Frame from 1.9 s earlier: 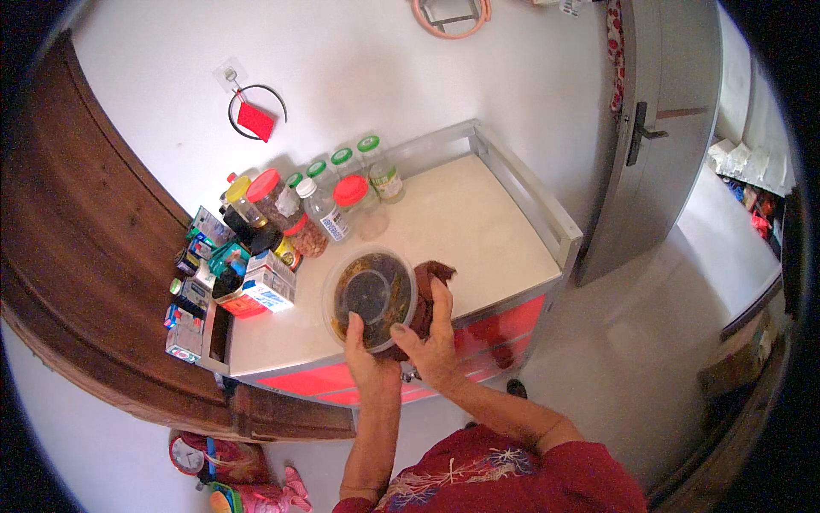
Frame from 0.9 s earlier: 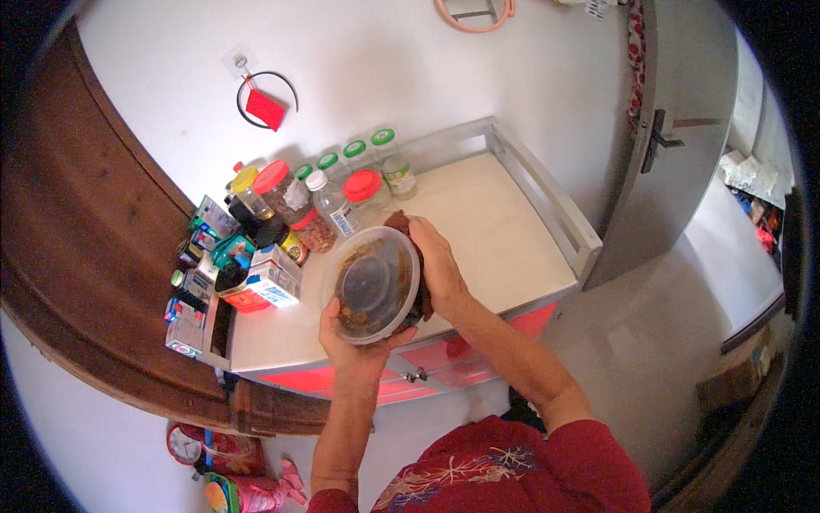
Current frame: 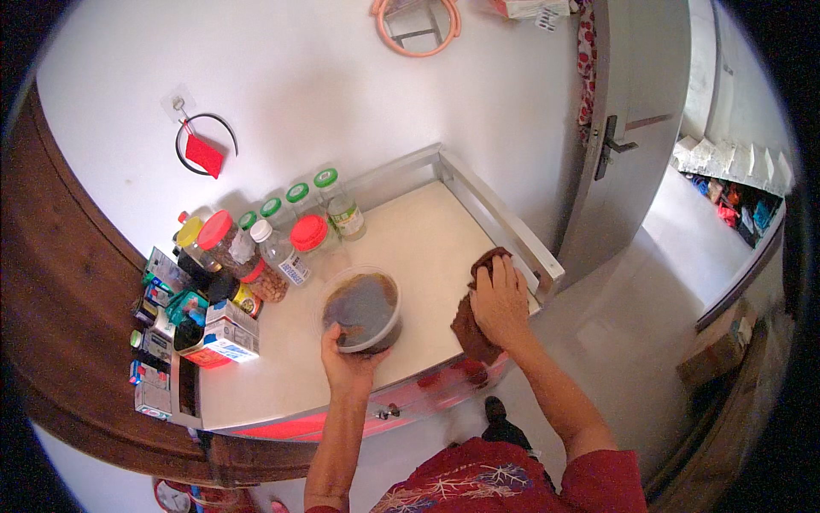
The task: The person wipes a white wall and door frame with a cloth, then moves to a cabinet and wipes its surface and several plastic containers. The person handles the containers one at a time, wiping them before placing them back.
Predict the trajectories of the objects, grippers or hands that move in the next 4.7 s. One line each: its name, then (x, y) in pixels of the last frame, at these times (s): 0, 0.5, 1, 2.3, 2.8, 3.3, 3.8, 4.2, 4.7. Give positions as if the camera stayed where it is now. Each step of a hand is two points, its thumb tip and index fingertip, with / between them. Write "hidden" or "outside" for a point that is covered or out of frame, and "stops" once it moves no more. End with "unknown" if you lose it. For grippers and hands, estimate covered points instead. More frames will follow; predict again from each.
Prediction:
round clear plastic tub with dark contents: (363, 312) (392, 258) (424, 202) (428, 196) stops
brown cloth: (477, 314) (449, 270) (453, 316) (394, 323) (410, 318) (383, 246) (385, 248) (389, 303) (341, 261)
empty clear jar with red lid: (318, 246) (318, 246) (318, 246) (318, 246) (311, 286) (315, 299) (321, 293) (338, 295) (352, 309)
left hand: (335, 325)/(352, 305) (369, 259)/(383, 251) (407, 200)/(401, 212) (361, 247)/(320, 224) (340, 302)/(286, 269) (344, 319)/(294, 284) (351, 312)/(305, 280) (365, 311)/(316, 277) (374, 321)/(329, 282)
right hand: (477, 290)/(487, 268) (443, 262)/(452, 245) (451, 336)/(449, 299) (382, 334)/(382, 301) (407, 329)/(406, 299) (383, 235)/(383, 217) (381, 250)/(388, 240) (381, 297)/(387, 283) (325, 252)/(339, 251)

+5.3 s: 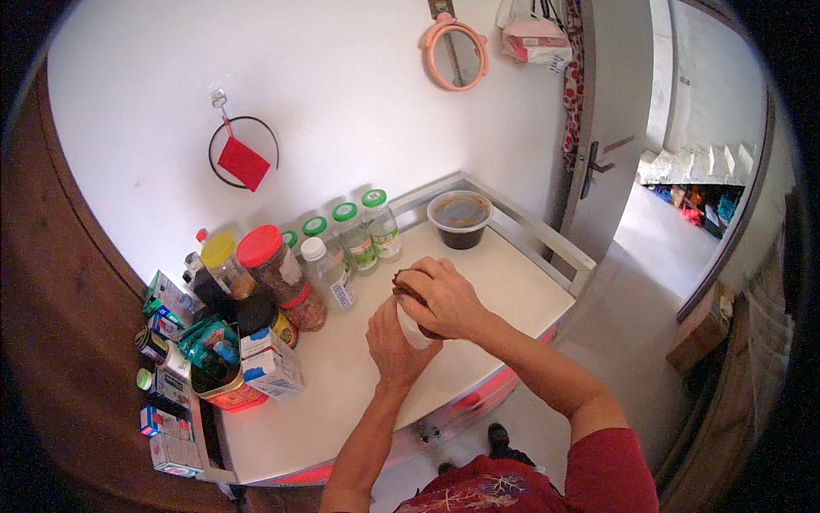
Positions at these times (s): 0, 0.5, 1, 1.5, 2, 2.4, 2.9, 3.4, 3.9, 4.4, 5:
brown cloth: (413, 298) (450, 323) (601, 358) (664, 347) (649, 355) (661, 331) (653, 369) (652, 390) (656, 329) (658, 340) (688, 327)
empty clear jar with red lid: (416, 322) (427, 335) (567, 363) (641, 329) (651, 378) (636, 356) (615, 338) (621, 363) (621, 356) (622, 345) (668, 348)
left hand: (438, 334)/(397, 297) (441, 353)/(418, 306) (587, 391)/(575, 333) (645, 343)/(635, 306) (643, 396)/(654, 350) (644, 359)/(628, 332) (622, 335)/(605, 319) (621, 357)/(615, 347) (636, 365)/(611, 339) (637, 359)/(613, 329) (673, 362)/(654, 325)
right hand: (408, 299)/(404, 284) (445, 344)/(448, 312) (599, 375)/(607, 352) (660, 365)/(670, 345) (647, 335)/(638, 333) (664, 330)/(661, 307) (653, 372)/(656, 356) (658, 361)/(660, 352) (660, 349)/(659, 332) (653, 370)/(661, 344) (684, 341)/(689, 321)

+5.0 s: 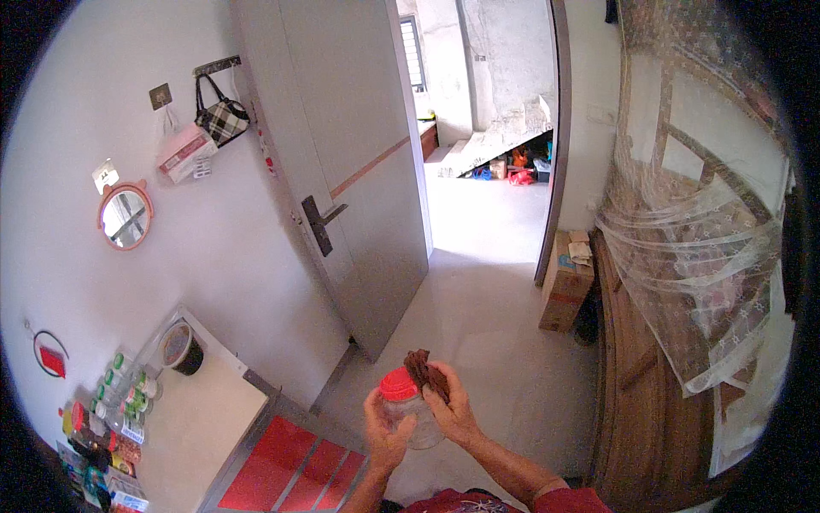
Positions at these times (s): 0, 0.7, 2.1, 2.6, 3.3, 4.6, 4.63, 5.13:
brown cloth: (425, 374) (398, 286) (480, 173) (502, 142) (482, 116) (426, 105) (425, 104) (406, 115)
empty clear jar with red lid: (409, 405) (405, 316) (465, 167) (488, 138) (476, 123) (432, 111) (430, 111) (409, 121)
left hand: (421, 420)/(379, 387) (427, 324)/(405, 289) (474, 170)/(455, 166) (494, 142)/(476, 135) (482, 124)/(469, 122) (437, 112)/(425, 110) (437, 112)/(423, 109) (413, 118)/(407, 120)
right hand: (424, 394)/(426, 367) (405, 295)/(398, 279) (481, 177)/(483, 169) (499, 142)/(501, 139) (480, 118)/(479, 117) (428, 104)/(424, 105) (427, 103)/(422, 104) (408, 116)/(403, 114)

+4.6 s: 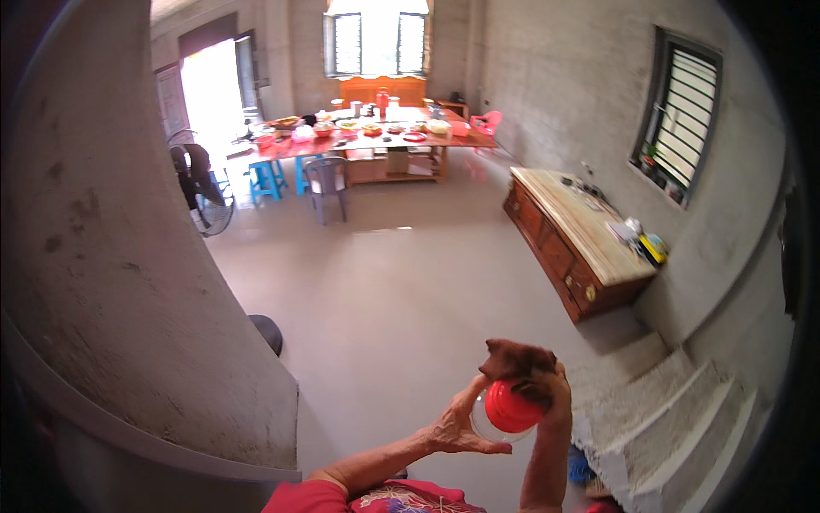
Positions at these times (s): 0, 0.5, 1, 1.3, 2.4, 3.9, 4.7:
brown cloth: (520, 366) (432, 310) (433, 233) (418, 233) (358, 236) (318, 322) outside
empty clear jar with red lid: (506, 409) (437, 334) (433, 264) (424, 255) (357, 258) (321, 342) outside
left hand: (506, 448)/(500, 369) (457, 339)/(450, 317) (443, 266)/(419, 236) (435, 260)/(413, 234) (376, 258)/(343, 238) (331, 317)/(320, 384) (374, 508)/outside
right hand: (532, 373)/(518, 350) (443, 318)/(425, 298) (434, 243)/(428, 229) (420, 238)/(416, 220) (361, 239)/(347, 231) (317, 326)/(310, 336) outside

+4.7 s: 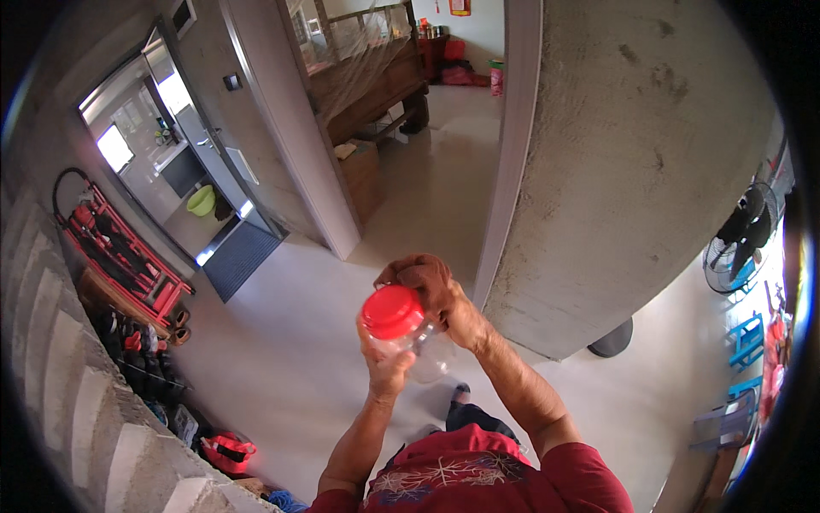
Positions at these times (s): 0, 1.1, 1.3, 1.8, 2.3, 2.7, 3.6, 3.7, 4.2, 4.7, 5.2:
brown cloth: (420, 281) (409, 156) (400, 144) (419, 213) (564, 295) (613, 366) (675, 378) (663, 384) (661, 361) (633, 376) (577, 315)
empty clear jar with red lid: (404, 330) (386, 194) (386, 188) (408, 252) (511, 318) (591, 393) (636, 379) (639, 363) (626, 387) (635, 346) (557, 281)
left hand: (409, 348)/(376, 301) (397, 212)/(377, 180) (393, 218)/(379, 168) (410, 279)/(431, 231) (512, 343)/(550, 278) (571, 408)/(612, 369) (621, 407)/(651, 345) (634, 389)/(649, 328) (611, 416)/(638, 348) (630, 383)/(630, 308) (572, 306)/(545, 253)
right hand: (419, 299)/(401, 287) (398, 162)/(395, 162) (389, 143)/(386, 146) (414, 223)/(423, 209) (532, 309)/(545, 291) (600, 374)/(603, 370) (683, 377)/(680, 360) (663, 377)/(665, 364) (663, 368)/(659, 349) (643, 374)/(639, 351) (577, 316)/(586, 295)

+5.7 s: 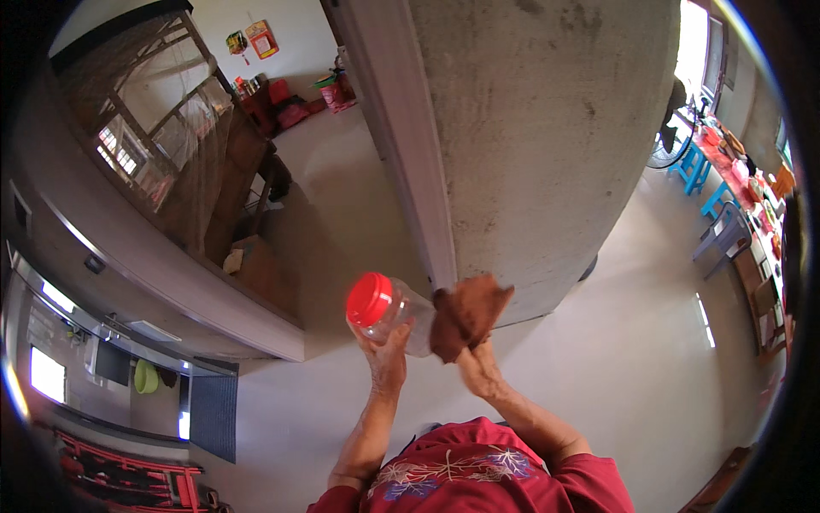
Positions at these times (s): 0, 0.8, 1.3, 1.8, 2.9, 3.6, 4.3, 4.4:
brown cloth: (466, 314) (403, 313) (399, 255) (340, 237) (280, 133) (296, 106) (306, 85) (306, 82)
empty clear jar with red lid: (392, 313) (370, 313) (366, 274) (304, 236) (280, 164) (284, 112) (293, 87) (295, 85)
left hand: (407, 324)/(362, 297) (371, 333)/(349, 278) (385, 282)/(357, 251) (316, 235)/(283, 232) (294, 163)/(284, 151) (284, 115)/(284, 108) (298, 86)/(284, 88) (297, 83)/(286, 86)
right hand: (445, 338)/(443, 310) (406, 304)/(393, 291) (393, 264)/(383, 244) (343, 225)/(330, 229) (273, 151)/(273, 143) (290, 109)/(290, 109) (305, 83)/(304, 86) (303, 81)/(305, 82)

